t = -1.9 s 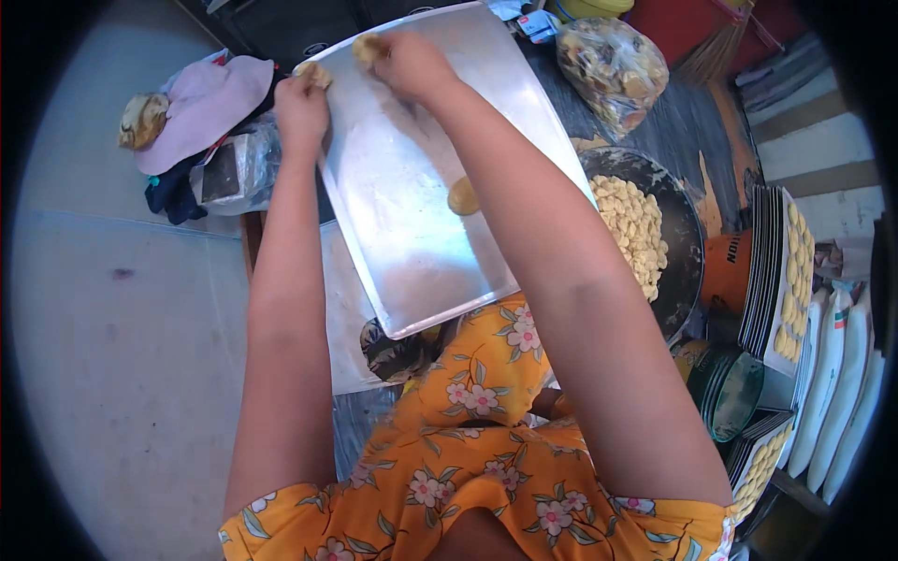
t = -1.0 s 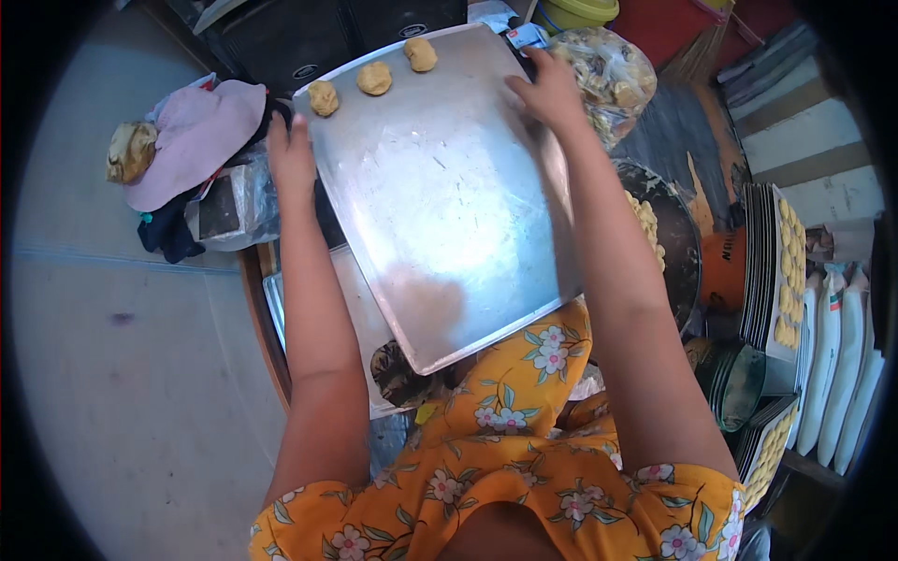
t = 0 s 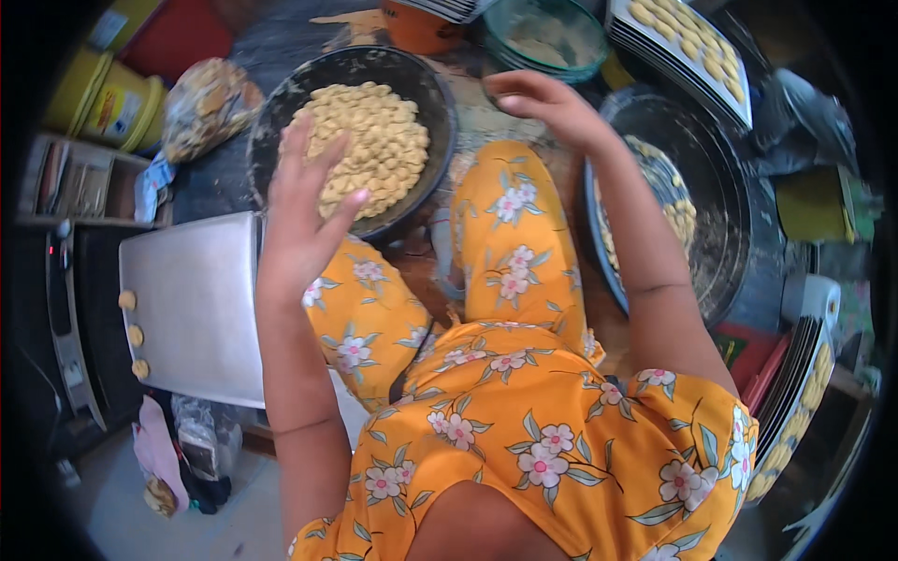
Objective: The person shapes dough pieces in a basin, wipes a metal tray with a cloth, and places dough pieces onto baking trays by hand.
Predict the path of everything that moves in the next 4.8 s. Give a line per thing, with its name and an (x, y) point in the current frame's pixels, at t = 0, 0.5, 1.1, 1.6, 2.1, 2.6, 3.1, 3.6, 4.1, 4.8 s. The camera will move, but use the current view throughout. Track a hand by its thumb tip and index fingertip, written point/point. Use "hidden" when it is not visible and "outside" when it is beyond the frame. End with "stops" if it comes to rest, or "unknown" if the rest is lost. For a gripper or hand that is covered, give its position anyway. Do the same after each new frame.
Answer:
left hand: (352, 187)/(333, 134) (615, 212)/(622, 192) (620, 213)/(623, 202) (618, 209)/(616, 200) (616, 198)/(611, 190) (630, 188)/(626, 187) (633, 182)/(629, 184) (639, 177)/(636, 175) (637, 168)/(633, 165) (610, 148)/(608, 152)
right hand: (504, 104)/(491, 82) (611, 246)/(610, 249) (590, 177)/(593, 179) (617, 242)/(617, 241) (614, 237)/(628, 237) (593, 200)/(588, 199) (530, 195)/(535, 193) (515, 186)/(517, 188) (604, 209)/(599, 210) (569, 185)/(569, 183)

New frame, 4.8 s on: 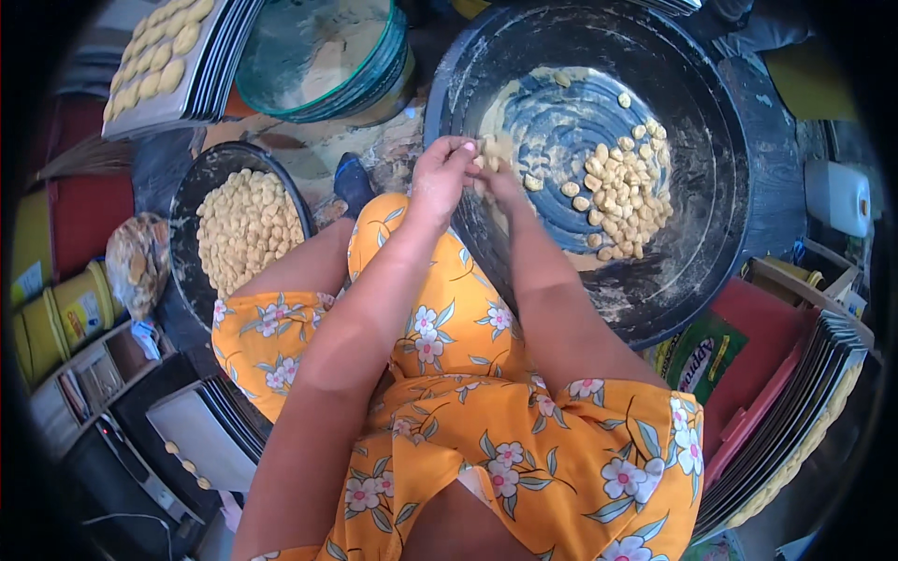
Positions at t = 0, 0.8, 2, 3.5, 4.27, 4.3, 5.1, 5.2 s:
round dough ball: hidden hidden hidden hidden hidden hidden (243, 450) (210, 451)
heap of small dough pieces: (626, 194) (626, 194) (632, 198) (638, 211) stops
left hand: (469, 145)/(475, 146) (491, 161)/(484, 144) (569, 215)/(567, 175) (570, 226)/(567, 180) (537, 217)/(531, 177) (535, 219)/(529, 178) (245, 388)/(237, 357) (208, 397)/(191, 380)
right hand: (481, 167)/(483, 161) (503, 183)/(501, 151) (576, 200)/(583, 185) (500, 249)/(505, 240) (523, 268)/(518, 248) (528, 261)/(521, 235) (424, 351)/(414, 326) (348, 387)/(328, 366)

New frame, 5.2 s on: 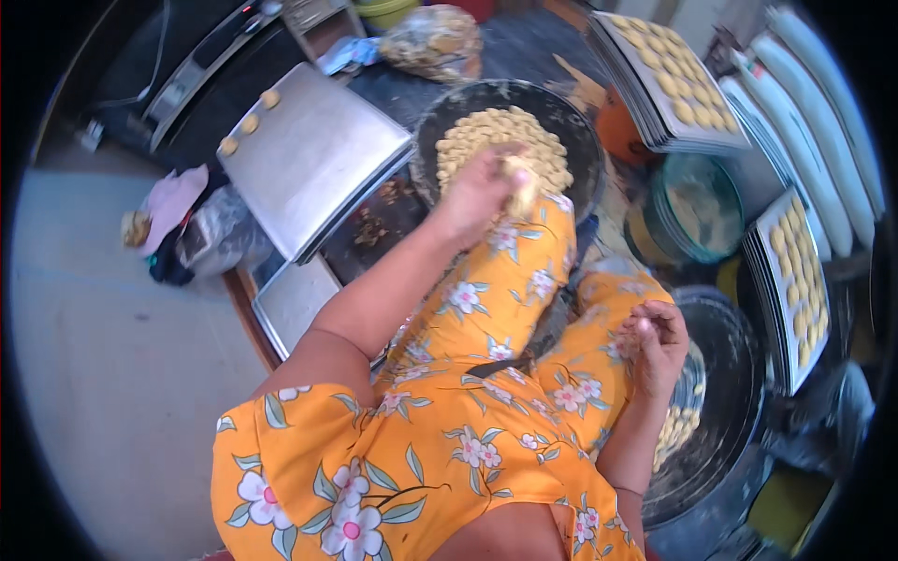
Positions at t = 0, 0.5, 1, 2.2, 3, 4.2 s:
round dough ball: (521, 189) (288, 93) (300, 92) (310, 79) stops
heap of small dough pieces: (676, 432) (676, 432) (676, 432) (676, 432) (647, 434) (657, 435)
left hand: (523, 178)/(525, 156) (292, 91)/(268, 89) (316, 98)/(309, 92) (364, 73)/(348, 56) (710, 380)/(719, 377) (689, 360)/(696, 352)
right hand: (646, 324)/(654, 307) (570, 222)/(568, 209) (585, 229)/(587, 217) (562, 232)/(565, 211) (593, 432)/(589, 445) (617, 333)/(612, 331)

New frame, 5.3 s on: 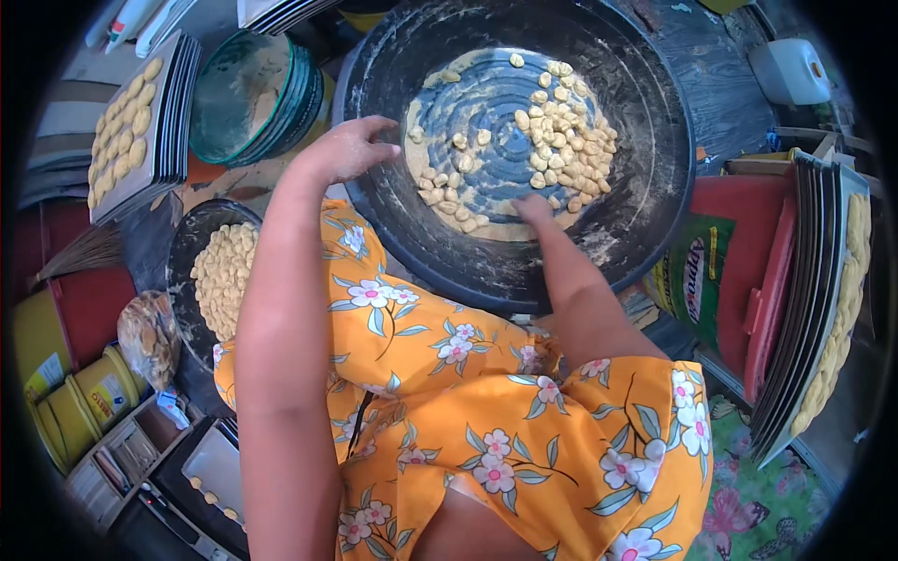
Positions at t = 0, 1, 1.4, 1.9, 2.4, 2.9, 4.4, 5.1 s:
left hand: (395, 155)/(392, 127) (376, 148)/(370, 122) (409, 139)/(409, 112) (377, 142)/(373, 120) (375, 139)/(371, 118) (381, 137)/(374, 121) (450, 176)/(450, 158) (413, 157)/(403, 132)
right hand: (507, 202)/(519, 204) (427, 197)/(422, 165) (513, 65)/(524, 62) (487, 228)/(488, 228) (468, 193)/(468, 173) (474, 230)/(489, 208) (461, 153)/(464, 135) (429, 207)/(434, 184)

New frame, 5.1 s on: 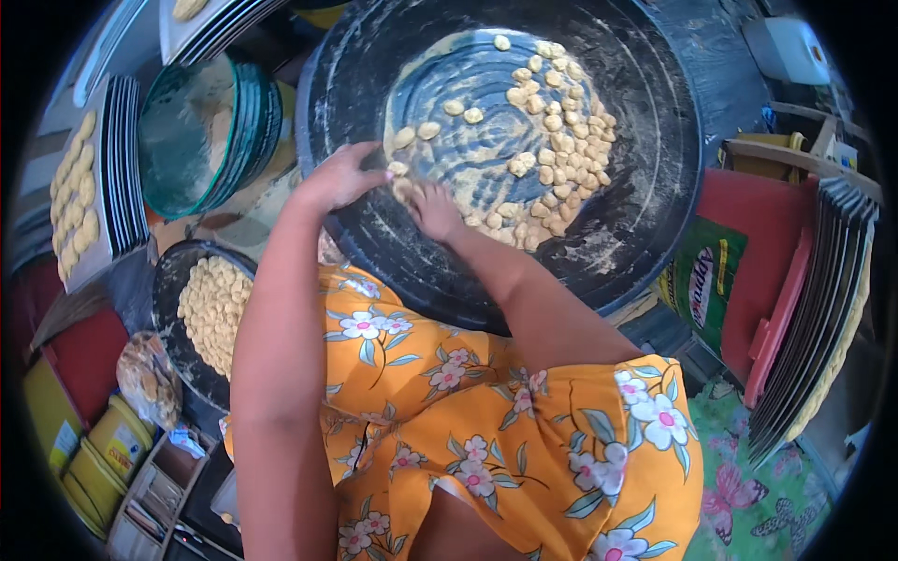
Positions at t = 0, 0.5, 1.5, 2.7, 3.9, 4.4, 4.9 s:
heap of small dough pieces: (558, 146) (568, 141) (531, 145) (445, 167) (434, 216) (444, 188) (406, 180)
left hand: (389, 177)/(373, 145) (401, 172)/(388, 140) (386, 194)/(378, 161) (357, 180)/(312, 112) (407, 125)/(408, 127) (412, 176)/(411, 152) (322, 182)/(279, 134)
right hand: (411, 214)/(414, 188) (497, 180)/(508, 156) (507, 112)/(541, 104) (590, 95)/(603, 110) (468, 160)/(461, 144) (498, 151)/(500, 151) (428, 209)/(426, 193)

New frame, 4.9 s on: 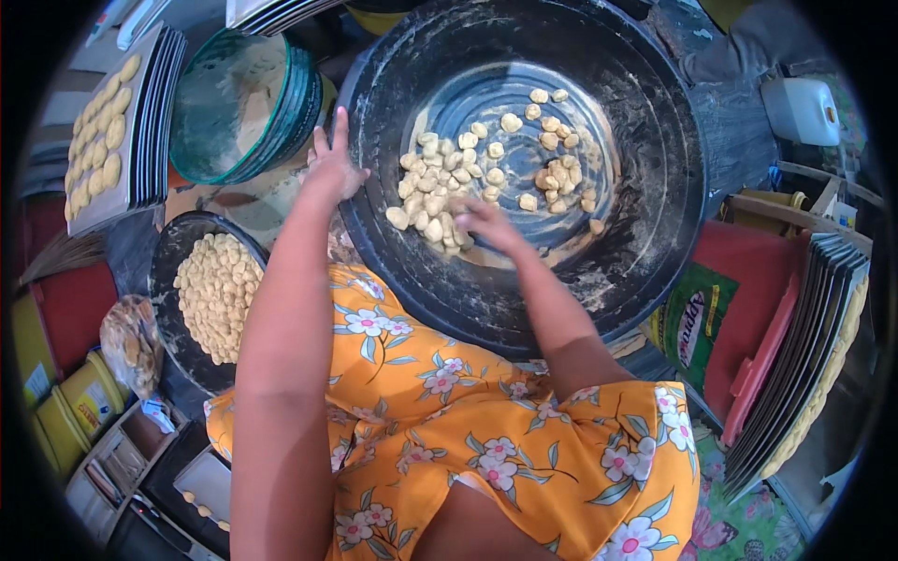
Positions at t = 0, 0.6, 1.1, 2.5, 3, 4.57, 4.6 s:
heap of small dough pieces: (443, 188) (459, 181) (453, 184) (468, 159) (476, 156) (473, 215) (463, 221)
left hand: (367, 168)/(339, 110) (376, 173)/(345, 103) (378, 172)/(347, 101) (402, 162)/(373, 91) unknown
right hand: (458, 220)/(456, 206) (556, 156)/(555, 157) (459, 148)/(471, 121) (448, 170)/(440, 166) (471, 95)/(484, 86) (445, 201)/(466, 179) (441, 215)/(460, 194)

